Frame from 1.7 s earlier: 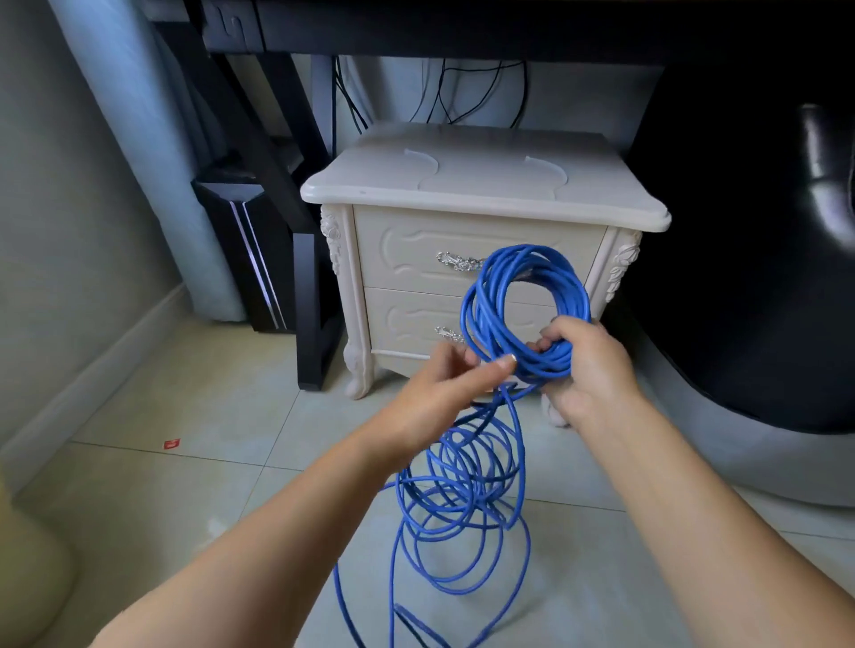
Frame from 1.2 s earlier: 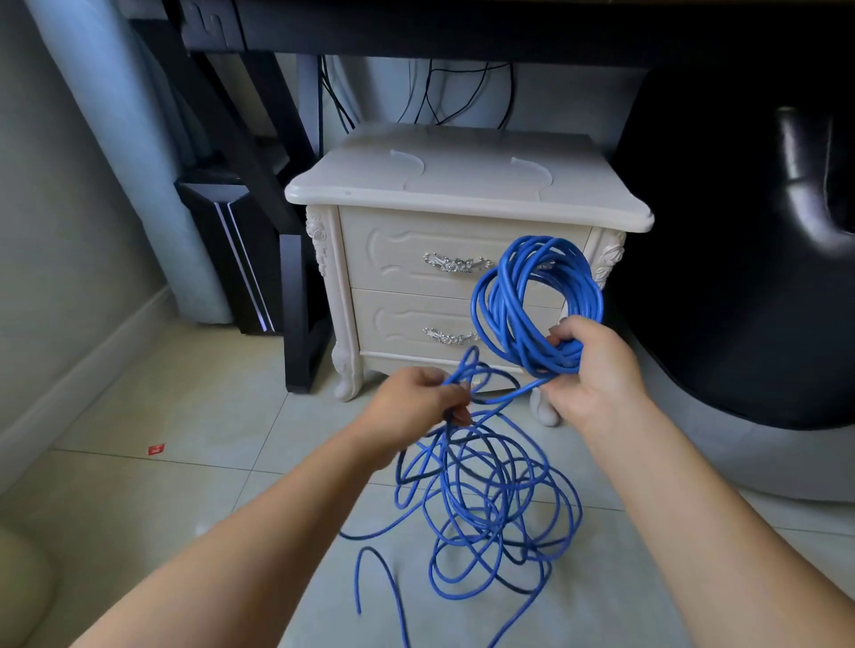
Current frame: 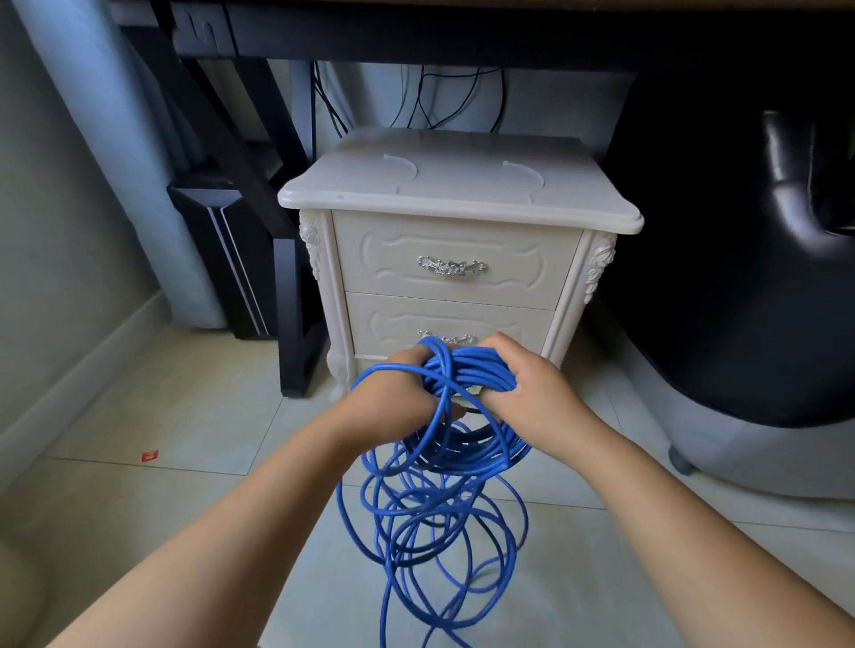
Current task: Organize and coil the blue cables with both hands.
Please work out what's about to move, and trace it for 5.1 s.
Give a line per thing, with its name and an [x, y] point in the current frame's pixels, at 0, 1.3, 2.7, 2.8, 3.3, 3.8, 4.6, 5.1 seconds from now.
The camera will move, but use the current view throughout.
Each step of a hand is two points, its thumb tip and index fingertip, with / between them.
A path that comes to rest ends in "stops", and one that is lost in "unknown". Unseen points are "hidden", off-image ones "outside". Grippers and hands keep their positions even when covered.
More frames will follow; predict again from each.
blue cable: [454, 448] [438, 428] [449, 408] [454, 409] [458, 432] [452, 414] [457, 401] [471, 407]
left hand: [459, 407]/[468, 362] [434, 373]/[436, 356] [421, 322]/[417, 323] [436, 333]/[430, 334] [448, 369]/[453, 351] [427, 334]/[427, 330] [434, 344]/[433, 349] [459, 373]/[453, 294]
right hand: [487, 394]/[472, 369] [452, 382]/[449, 326] [454, 350]/[466, 343] [469, 348]/[480, 342] [469, 370]/[453, 353] [464, 354]/[467, 340] [467, 376]/[464, 366] [499, 365]/[495, 351]

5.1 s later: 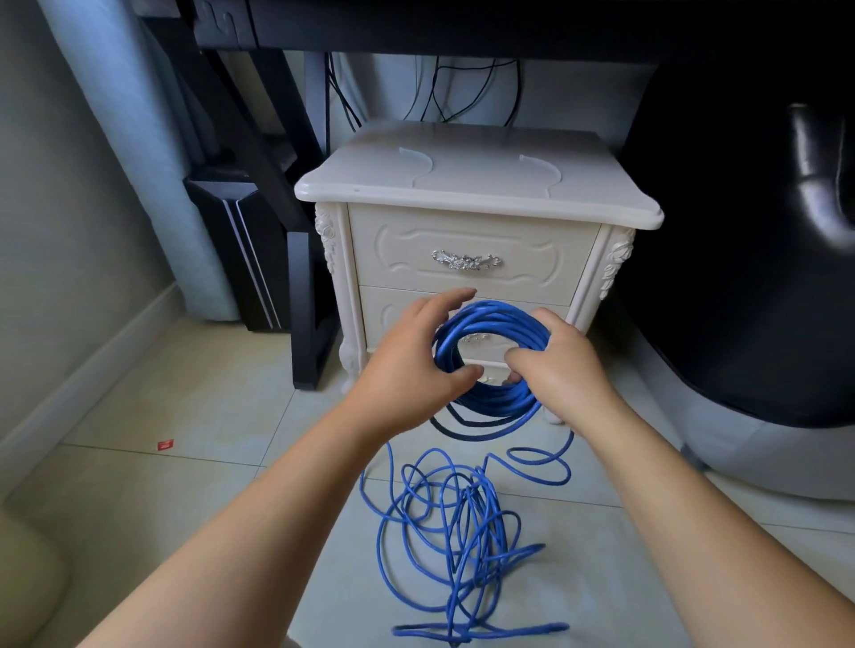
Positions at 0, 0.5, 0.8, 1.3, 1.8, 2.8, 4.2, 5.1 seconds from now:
blue cable: [489, 401] [472, 401] [460, 388] [463, 388] [463, 404] [436, 397] [447, 403] [454, 401]
left hand: [477, 367]/[473, 288] [453, 323]/[453, 325] [426, 309]/[425, 316] [436, 324]/[454, 334] [454, 350]/[439, 276] [411, 313]/[407, 314] [428, 320]/[429, 320] [438, 343]/[433, 337]
right hand: [517, 360]/[513, 346] [485, 344]/[487, 332] [462, 341]/[480, 341] [470, 355]/[487, 336] [492, 354]/[490, 330] [434, 369]/[467, 310] [458, 359]/[466, 360] [472, 381]/[468, 368]

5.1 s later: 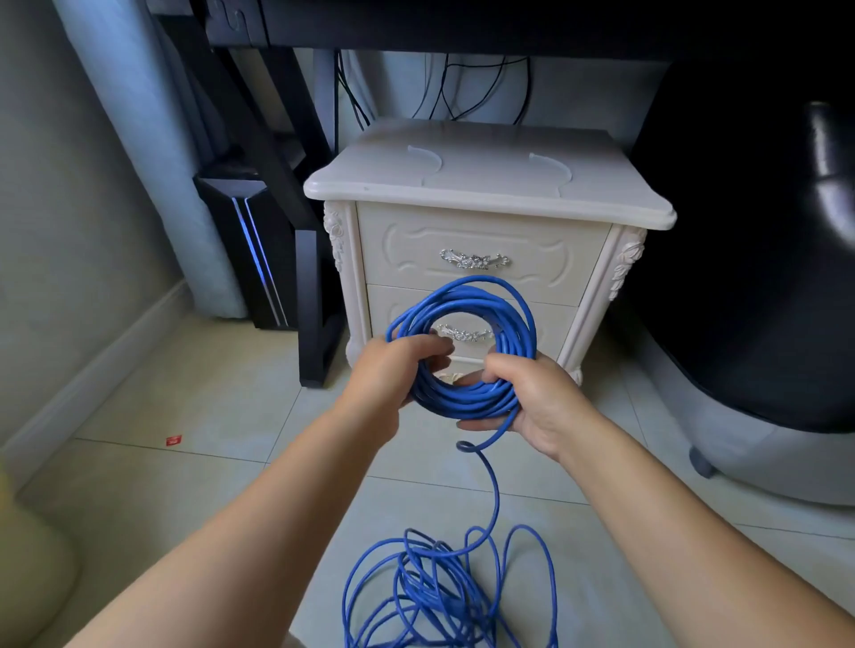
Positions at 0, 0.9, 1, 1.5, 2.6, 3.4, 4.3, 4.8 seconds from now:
blue cable: [462, 401] [464, 404] [462, 402] [472, 411] [463, 449] [468, 400] [473, 409] [469, 388]
left hand: [447, 343]/[441, 337] [437, 324]/[441, 307] [433, 326]/[439, 301] [437, 338]/[446, 290] [454, 380]/[481, 335] [445, 333]/[442, 326] [459, 327]/[455, 323] [450, 318]/[442, 327]
right hand: [480, 382]/[477, 369] [469, 347]/[481, 343] [466, 348]/[480, 342] [490, 373]/[491, 339] [468, 387]/[453, 358] [470, 365]/[485, 348] [482, 351]/[482, 341] [471, 363]/[483, 348]

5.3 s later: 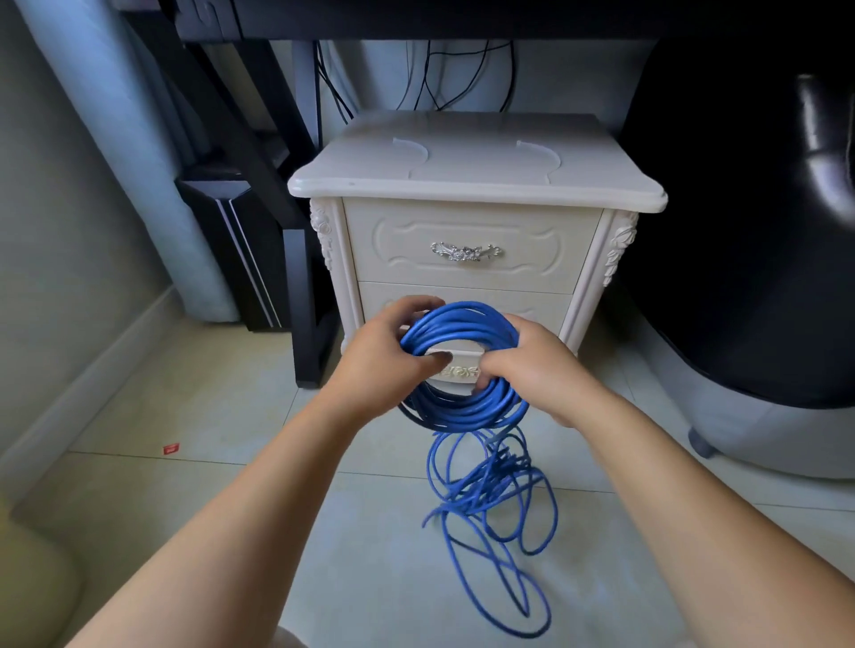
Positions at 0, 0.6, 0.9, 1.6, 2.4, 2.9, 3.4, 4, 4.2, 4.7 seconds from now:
blue cable: [465, 410] [476, 395] [468, 373] [471, 408] [480, 370] [523, 338] [534, 341] [513, 353] [520, 347] [530, 344]
left hand: [449, 356]/[448, 303] [455, 316]/[457, 315] [438, 295]/[433, 305] [463, 342]/[457, 322] [474, 301]/[462, 313] [469, 378]/[475, 377] [465, 378]/[452, 346] [421, 348]/[425, 338] [421, 362]/[422, 346] [436, 375]/[428, 373]
right hand: [484, 374]/[470, 351] [481, 346]/[486, 332] [474, 333]/[496, 321] [484, 341]/[474, 319] [496, 331]/[501, 324] [540, 315]/[548, 302] [552, 316]/[561, 301] [560, 337]/[566, 326] [567, 322]/[575, 311] [572, 317]/[577, 305]

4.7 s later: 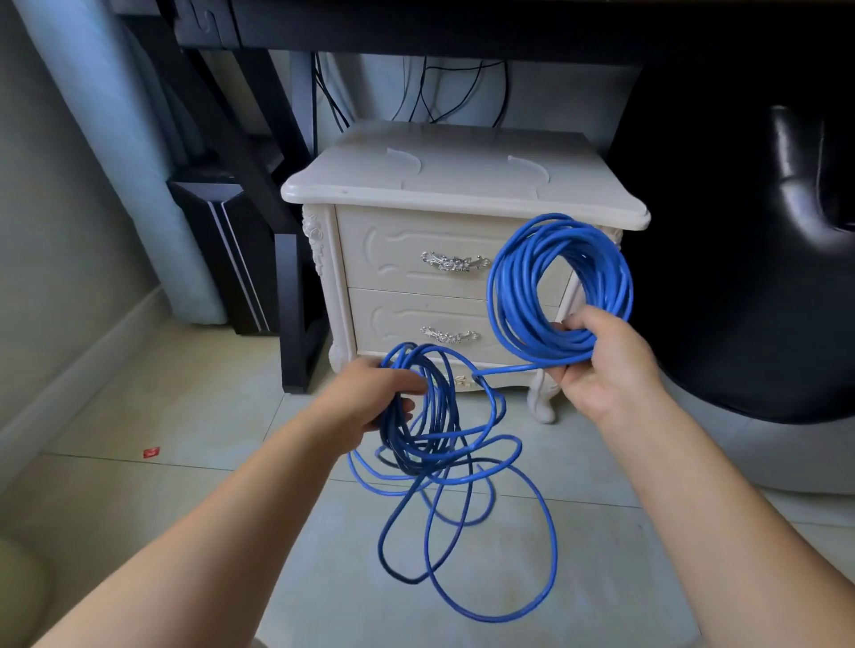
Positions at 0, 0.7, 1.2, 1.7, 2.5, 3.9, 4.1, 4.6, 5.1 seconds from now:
blue cable: [514, 354] [467, 395] [484, 397] [502, 368] [456, 411] [436, 409] [445, 413] [445, 441] [439, 406]
left hand: [422, 383]/[415, 380] [426, 336]/[416, 347] [435, 351]/[460, 346] [424, 333]/[426, 370] [451, 375]/[472, 306] [424, 328]/[436, 295] [441, 338]/[443, 310] [442, 369]/[447, 362] [415, 321]/[410, 317]
right hand: [556, 329]/[561, 318] [499, 378]/[504, 371] [518, 364]/[520, 353] [540, 349]/[537, 332] [484, 363]/[496, 351] [444, 368]/[453, 351] [460, 356]/[463, 350] [455, 382]/[458, 373] [441, 358]/[446, 353]

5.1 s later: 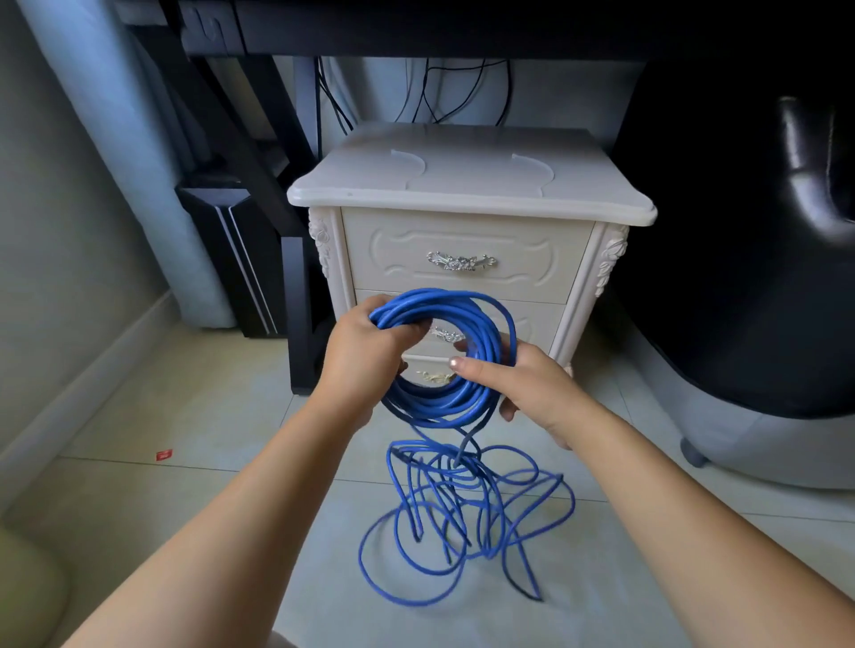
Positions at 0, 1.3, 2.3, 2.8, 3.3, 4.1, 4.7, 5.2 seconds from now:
blue cable: [448, 405] [464, 418] [454, 405] [472, 410] [472, 432] [495, 379] [530, 362] [520, 363]
left hand: [422, 320]/[417, 317] [456, 354]/[462, 300] [410, 315]/[409, 290] [451, 342]/[452, 339] [454, 353]/[446, 340] [444, 318]/[466, 348] [497, 403]/[496, 371] [543, 413]/[518, 404]
right hand: [449, 357]/[454, 352] [480, 369]/[477, 344] [445, 363]/[461, 348] [496, 359]/[502, 347] [468, 370]/[473, 344] [513, 341]/[508, 325] [553, 328]/[553, 322] [536, 329]/[538, 317]

